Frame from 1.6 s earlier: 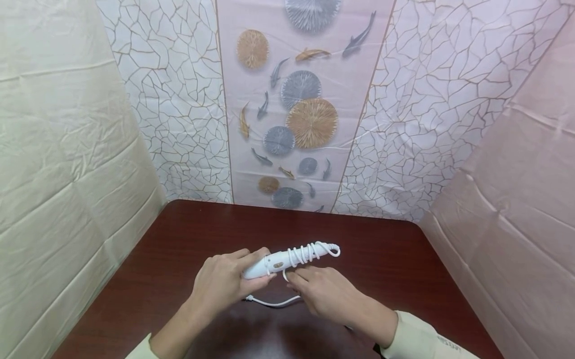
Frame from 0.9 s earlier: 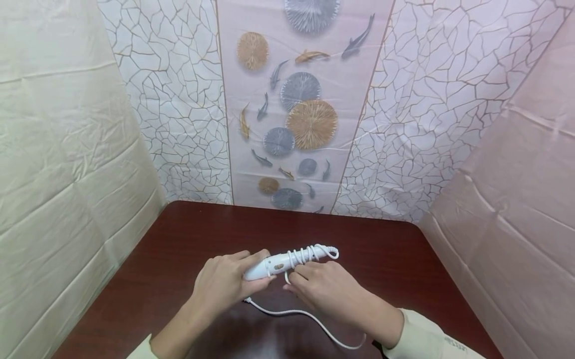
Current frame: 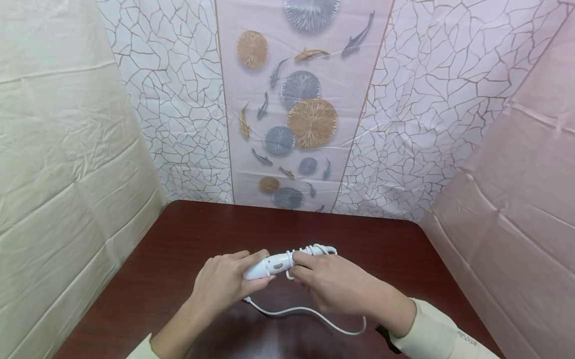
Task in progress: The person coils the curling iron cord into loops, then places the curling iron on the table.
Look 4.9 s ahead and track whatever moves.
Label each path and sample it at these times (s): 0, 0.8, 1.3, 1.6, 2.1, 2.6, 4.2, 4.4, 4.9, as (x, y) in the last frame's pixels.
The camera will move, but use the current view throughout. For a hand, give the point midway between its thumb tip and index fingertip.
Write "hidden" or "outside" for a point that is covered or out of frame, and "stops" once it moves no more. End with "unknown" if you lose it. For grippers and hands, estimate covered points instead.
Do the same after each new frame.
white curling iron with cord: (285, 262) (284, 264) (285, 265) (287, 269) (292, 274) (293, 278) (292, 267) (292, 266) (289, 262)
left hand: (274, 266) (272, 268) (273, 270) (275, 273) (280, 277) (281, 278) (279, 272) stops
right hand: (304, 280) (301, 270) (308, 256) (305, 251) (305, 250) (304, 258) (303, 272) (303, 276) (295, 283)

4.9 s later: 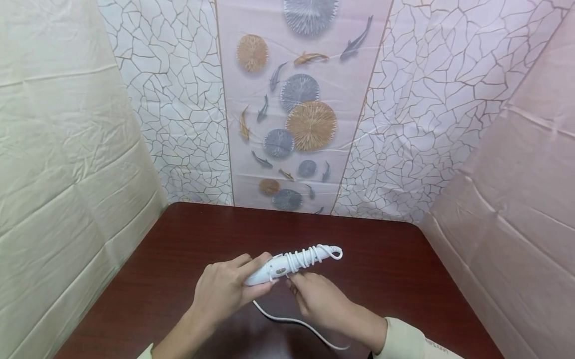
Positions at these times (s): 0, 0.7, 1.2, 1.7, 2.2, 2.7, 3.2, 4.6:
white curling iron with cord: (288, 263) (286, 263) (286, 263) (285, 264) (283, 268) (284, 274) (286, 280) (291, 291)
left hand: (278, 270) (276, 269) (276, 270) (274, 271) (275, 274) (276, 279) (278, 282) (283, 292)
right hand: (295, 284) (292, 287) (292, 291) (293, 290) (298, 283) (298, 276) (301, 270) (309, 264)

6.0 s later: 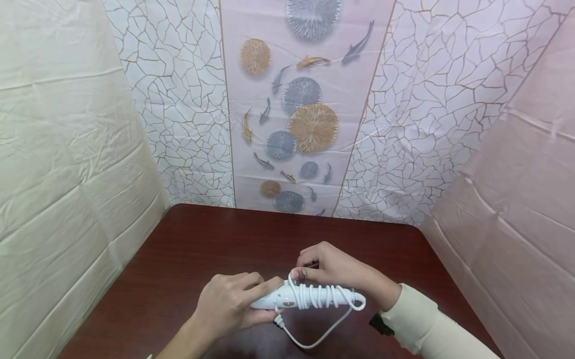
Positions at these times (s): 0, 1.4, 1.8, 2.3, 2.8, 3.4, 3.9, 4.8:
white curling iron with cord: (297, 296) (293, 270) (289, 265) (287, 265) (286, 265) (286, 266) (282, 270) (279, 283)
left hand: (287, 295) (282, 276) (279, 272) (276, 272) (274, 272) (275, 275) (278, 277) (276, 285)
right hand: (301, 278) (305, 276) (299, 282) (293, 287) (291, 288) (293, 286) (293, 287) (297, 290)

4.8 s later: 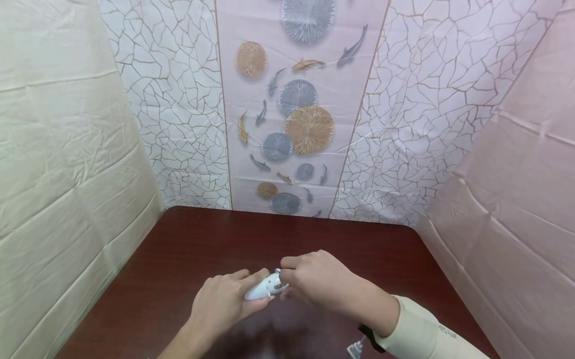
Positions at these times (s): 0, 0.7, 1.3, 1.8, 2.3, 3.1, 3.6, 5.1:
white curling iron with cord: (275, 283) (278, 294) (292, 295) (296, 298) (296, 296) (295, 288) (296, 280) (287, 270)
left hand: (273, 285) (277, 295) (282, 298) (286, 298) (285, 295) (284, 288) (284, 282) (278, 276)
right hand: (293, 291) (296, 289) (294, 274) (292, 276) (293, 274) (294, 288) unknown

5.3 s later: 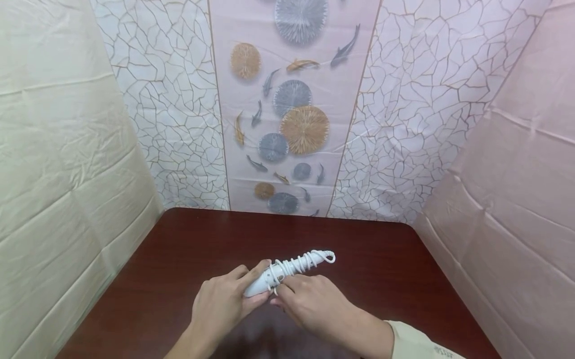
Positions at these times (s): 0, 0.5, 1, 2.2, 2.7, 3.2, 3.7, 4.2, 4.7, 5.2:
white curling iron with cord: (283, 271) (269, 296) (291, 301) (296, 299) (294, 286) (292, 274) (290, 275) (287, 274) (286, 279) (267, 295)
left hand: (275, 278) (279, 289) (284, 301) (288, 295) (282, 281) (280, 273) (281, 277) (279, 278) (277, 282) (278, 290)
right hand: (284, 296) (290, 288) (291, 276) (293, 273) (293, 279) unknown

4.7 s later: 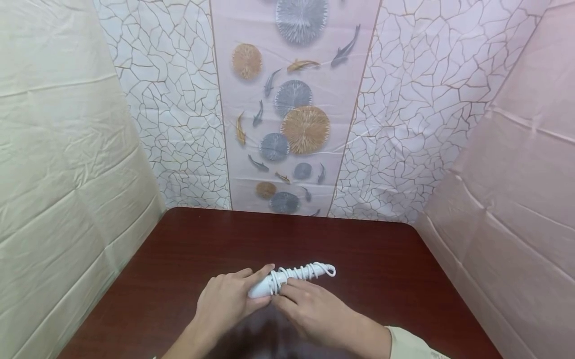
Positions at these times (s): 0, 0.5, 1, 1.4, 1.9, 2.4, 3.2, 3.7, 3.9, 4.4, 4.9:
white curling iron with cord: (287, 277) (267, 293) (280, 301) (287, 303) (287, 304) (287, 303) (289, 288) (292, 280) (292, 283) (293, 285) (288, 291)
left hand: (277, 280) (279, 288) (280, 298) (279, 303) (282, 303) (284, 297) (282, 287) (286, 280) (288, 280) (291, 283) (281, 286)
right hand: (283, 300) (279, 294) (278, 288) (279, 289) (278, 289) (278, 285) (307, 286) (310, 282) (310, 284) (310, 285) (305, 291)

